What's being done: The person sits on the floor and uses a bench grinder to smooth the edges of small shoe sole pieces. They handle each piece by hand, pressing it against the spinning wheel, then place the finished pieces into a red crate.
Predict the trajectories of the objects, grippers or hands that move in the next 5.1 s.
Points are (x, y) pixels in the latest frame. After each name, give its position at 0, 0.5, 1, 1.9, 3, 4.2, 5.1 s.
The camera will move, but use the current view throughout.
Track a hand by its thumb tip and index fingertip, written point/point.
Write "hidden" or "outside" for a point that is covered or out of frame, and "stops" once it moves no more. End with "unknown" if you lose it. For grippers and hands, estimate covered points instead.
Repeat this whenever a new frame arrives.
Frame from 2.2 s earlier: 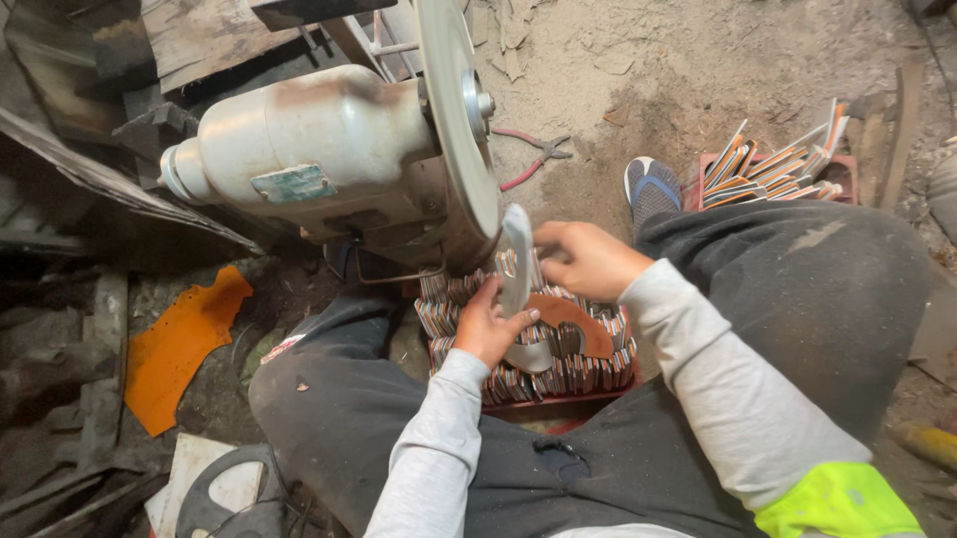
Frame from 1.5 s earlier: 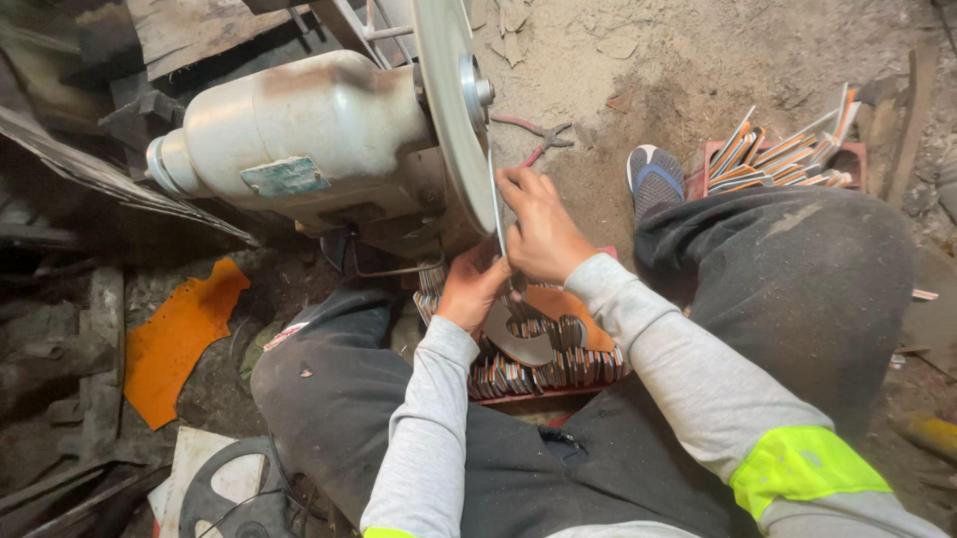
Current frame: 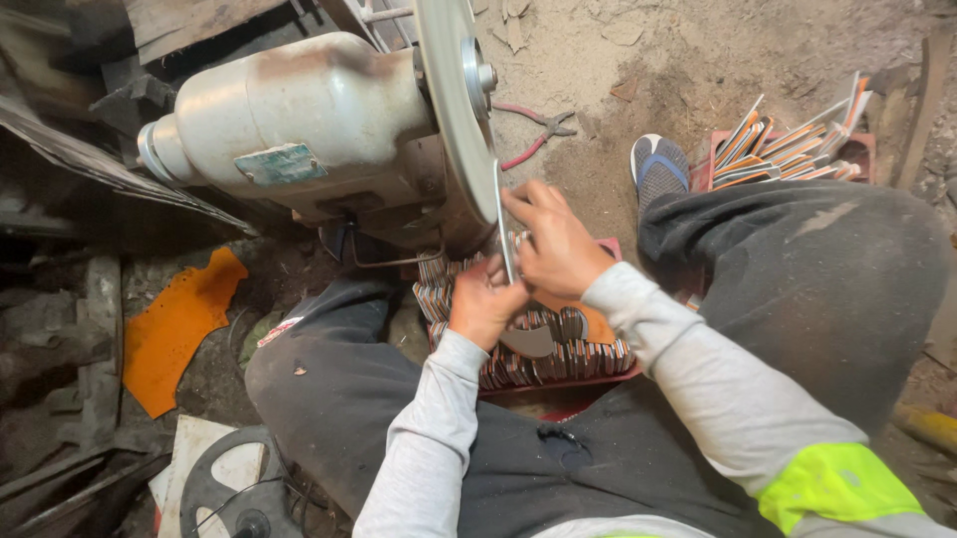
curved grey-white sole piece: (502, 221) (506, 191) (501, 204) (556, 244) (518, 232) (508, 197) (521, 242)
left hand: (533, 283)/(527, 267) (528, 252)/(527, 235) (526, 265)/(523, 245) (567, 306)/(534, 248) (543, 290)/(507, 258) (540, 259)/(534, 234) (524, 296)/(486, 260)
right hand: (531, 240)/(502, 198) (533, 202)/(507, 157) (526, 230)/(504, 177) (567, 206)/(560, 193) (564, 227)/(540, 215) (529, 196)/(507, 164) (569, 229)/(535, 201)

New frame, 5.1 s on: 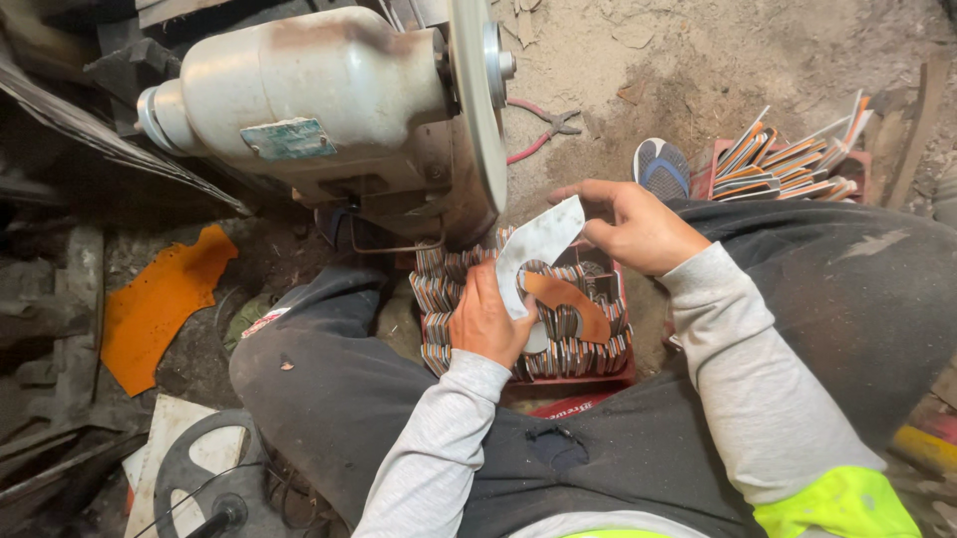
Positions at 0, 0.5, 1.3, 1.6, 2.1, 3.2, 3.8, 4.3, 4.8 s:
curved grey-white sole piece: (531, 244) (536, 242) (536, 240) (537, 244) (529, 200) (531, 242) (504, 184) (540, 240) (521, 195)
left hand: (530, 299)/(494, 260) (543, 299)/(503, 249) (540, 309)/(514, 257) (528, 289)/(485, 235) (551, 261)/(544, 235) (532, 305)/(507, 265) (521, 239)/(525, 227) (538, 299)/(518, 257) (538, 266)/(532, 229)
right hand: (581, 233)/(548, 203) (577, 214)/(557, 200) (568, 194)/(548, 211) (578, 240)/(577, 222) (549, 215)/(540, 183) (572, 248)/(544, 221) (535, 206)/(512, 146) (584, 246)/(552, 208) (547, 225)/(523, 166)

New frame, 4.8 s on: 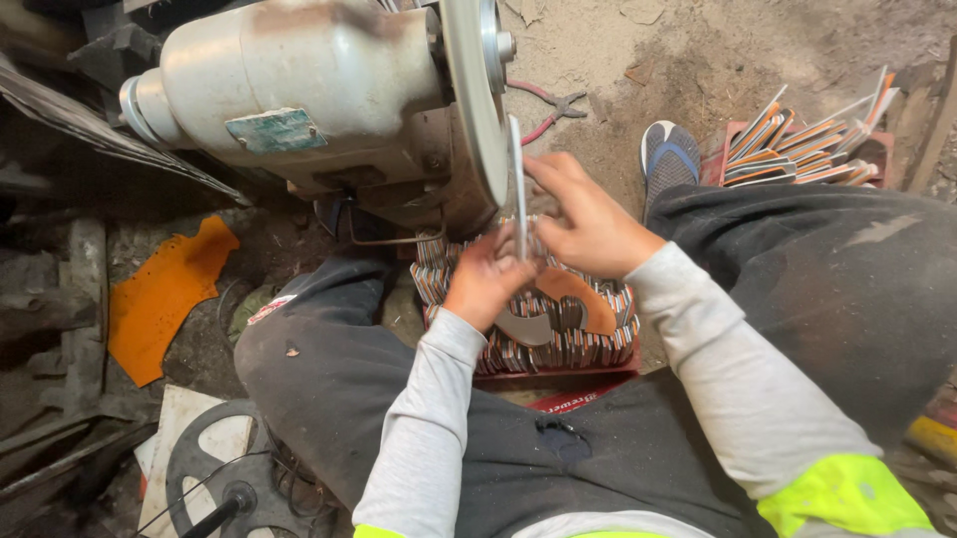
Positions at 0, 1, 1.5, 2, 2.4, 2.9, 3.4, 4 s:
curved grey-white sole piece: (519, 187) (533, 259) (539, 277) (547, 284) (511, 339) (504, 347) (503, 355) (549, 344)
curved orange sole piece: (580, 293) (580, 293) (583, 310) (549, 327) (509, 349) (500, 357) (499, 368) (556, 348)
left hand: (537, 260)/(531, 222) (525, 301)/(515, 264) (518, 286)/(498, 252) (532, 298)/(522, 265) (477, 311)/(485, 292) (454, 306)/(483, 292) (467, 310)/(480, 288) (473, 328)/(482, 288)
right hand: (546, 218)/(520, 157) (569, 268)/(547, 234) (568, 286)/(576, 254) (559, 293)/(574, 274) (539, 383)/(530, 338) (542, 393)/(513, 346) (530, 420)/(509, 361) (557, 372)/(556, 343)

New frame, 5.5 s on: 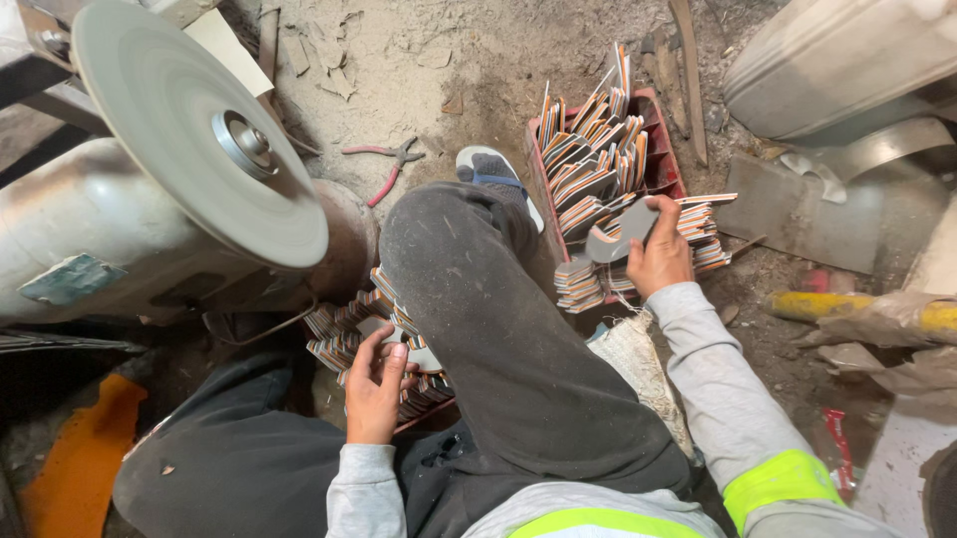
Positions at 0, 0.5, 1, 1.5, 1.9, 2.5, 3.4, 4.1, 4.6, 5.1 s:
curved grey-white sole piece: (624, 232) (587, 259) hidden hidden hidden hidden hidden hidden hidden hidden
curved orange sole piece: (624, 239) (588, 265) hidden hidden hidden hidden hidden hidden hidden hidden
curved grey-white sole piece: (423, 359) (423, 359) (423, 359) (423, 359) (386, 349) (362, 267) (338, 261) (336, 246) (373, 284) (331, 239)
left hand: (400, 349)/(393, 329) (419, 355)/(404, 330) (407, 359)/(397, 338) (300, 351)/(292, 342) (312, 354)/(303, 343) (399, 343)/(379, 308) (381, 313)/(376, 287) (380, 298)/(374, 273) (406, 341)/(383, 313) (374, 297)/(372, 273)
right hand: (634, 240)/(652, 202) (595, 271)/(580, 259) (588, 260)/(571, 247) (363, 374)/(358, 350) (418, 375)/(414, 367) (379, 313)/(368, 252) (361, 266)/(327, 234) (358, 248)/(325, 215) (383, 276)/(361, 265) (357, 258)/(325, 212)

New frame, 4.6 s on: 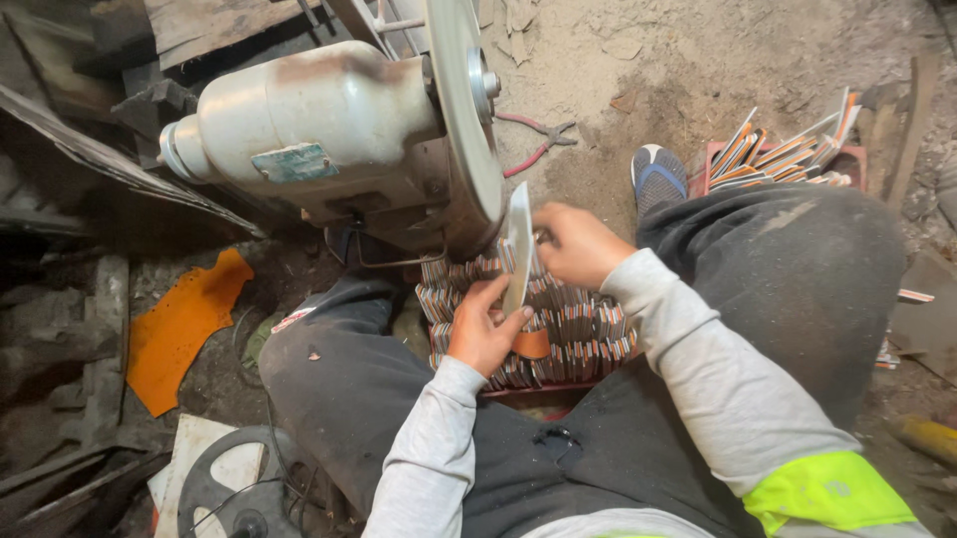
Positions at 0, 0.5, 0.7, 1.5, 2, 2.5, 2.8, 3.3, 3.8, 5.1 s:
curved grey-white sole piece: (519, 247) (498, 191) (499, 215) (499, 195) (522, 227) (496, 193) (505, 242) (517, 212) (494, 201) (501, 195)
left hand: (529, 312)/(510, 277) (521, 259)/(517, 235) (515, 287)/(516, 255) (516, 257)/(519, 235) (530, 302)/(517, 261) (515, 251)/(514, 235) (532, 317)/(524, 280) (539, 281)/(535, 252) (509, 262)/(513, 247) (523, 243)/(528, 226)
right hand: (540, 243)/(519, 224) (519, 216)/(505, 161) (515, 244)/(503, 188) (516, 215)/(501, 170) (551, 235)/(528, 205) (516, 209)/(499, 159) (532, 271)/(501, 222) (543, 242)/(520, 192) (519, 227)/(501, 174) (538, 206)/(503, 168)

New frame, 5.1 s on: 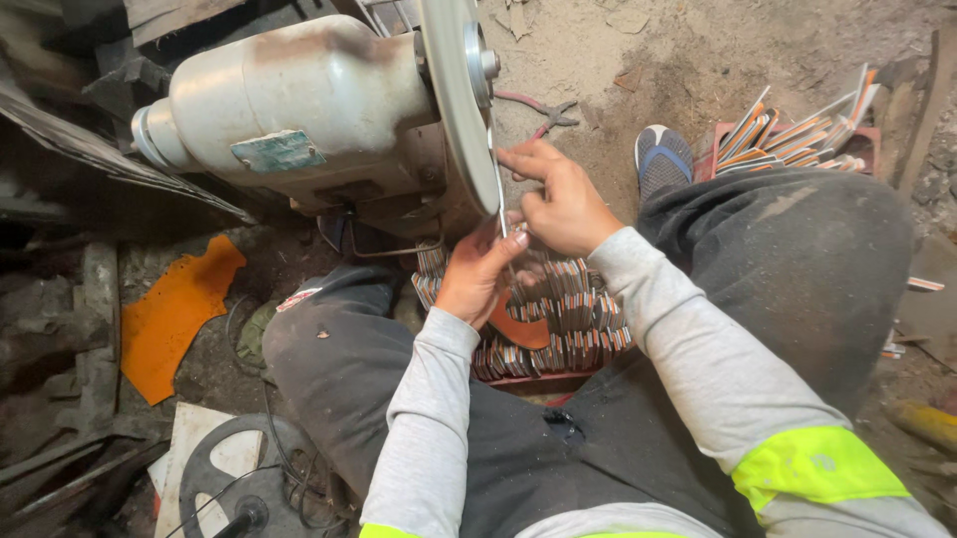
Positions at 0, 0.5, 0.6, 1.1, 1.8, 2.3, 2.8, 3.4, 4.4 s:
curved grey-white sole piece: (496, 182) (512, 226) (513, 230) (495, 192) (488, 185) (514, 243) (530, 205) (497, 183) (507, 183)
left hand: (519, 237)/(525, 217) (538, 280)/(527, 252) (542, 282)/(523, 249) (515, 249)/(526, 232) (512, 245)/(518, 222) (520, 297)/(496, 244) (554, 280)/(510, 238) (526, 251)/(524, 219) (525, 262)/(516, 220)
right hand: (535, 197)/(497, 157) (551, 233)/(522, 211) (562, 227)/(534, 210) (525, 209)/(498, 167) (520, 205)/(489, 162) (567, 194)/(531, 196) (549, 218)/(561, 201) (523, 198)/(502, 157) (533, 212)/(508, 177)

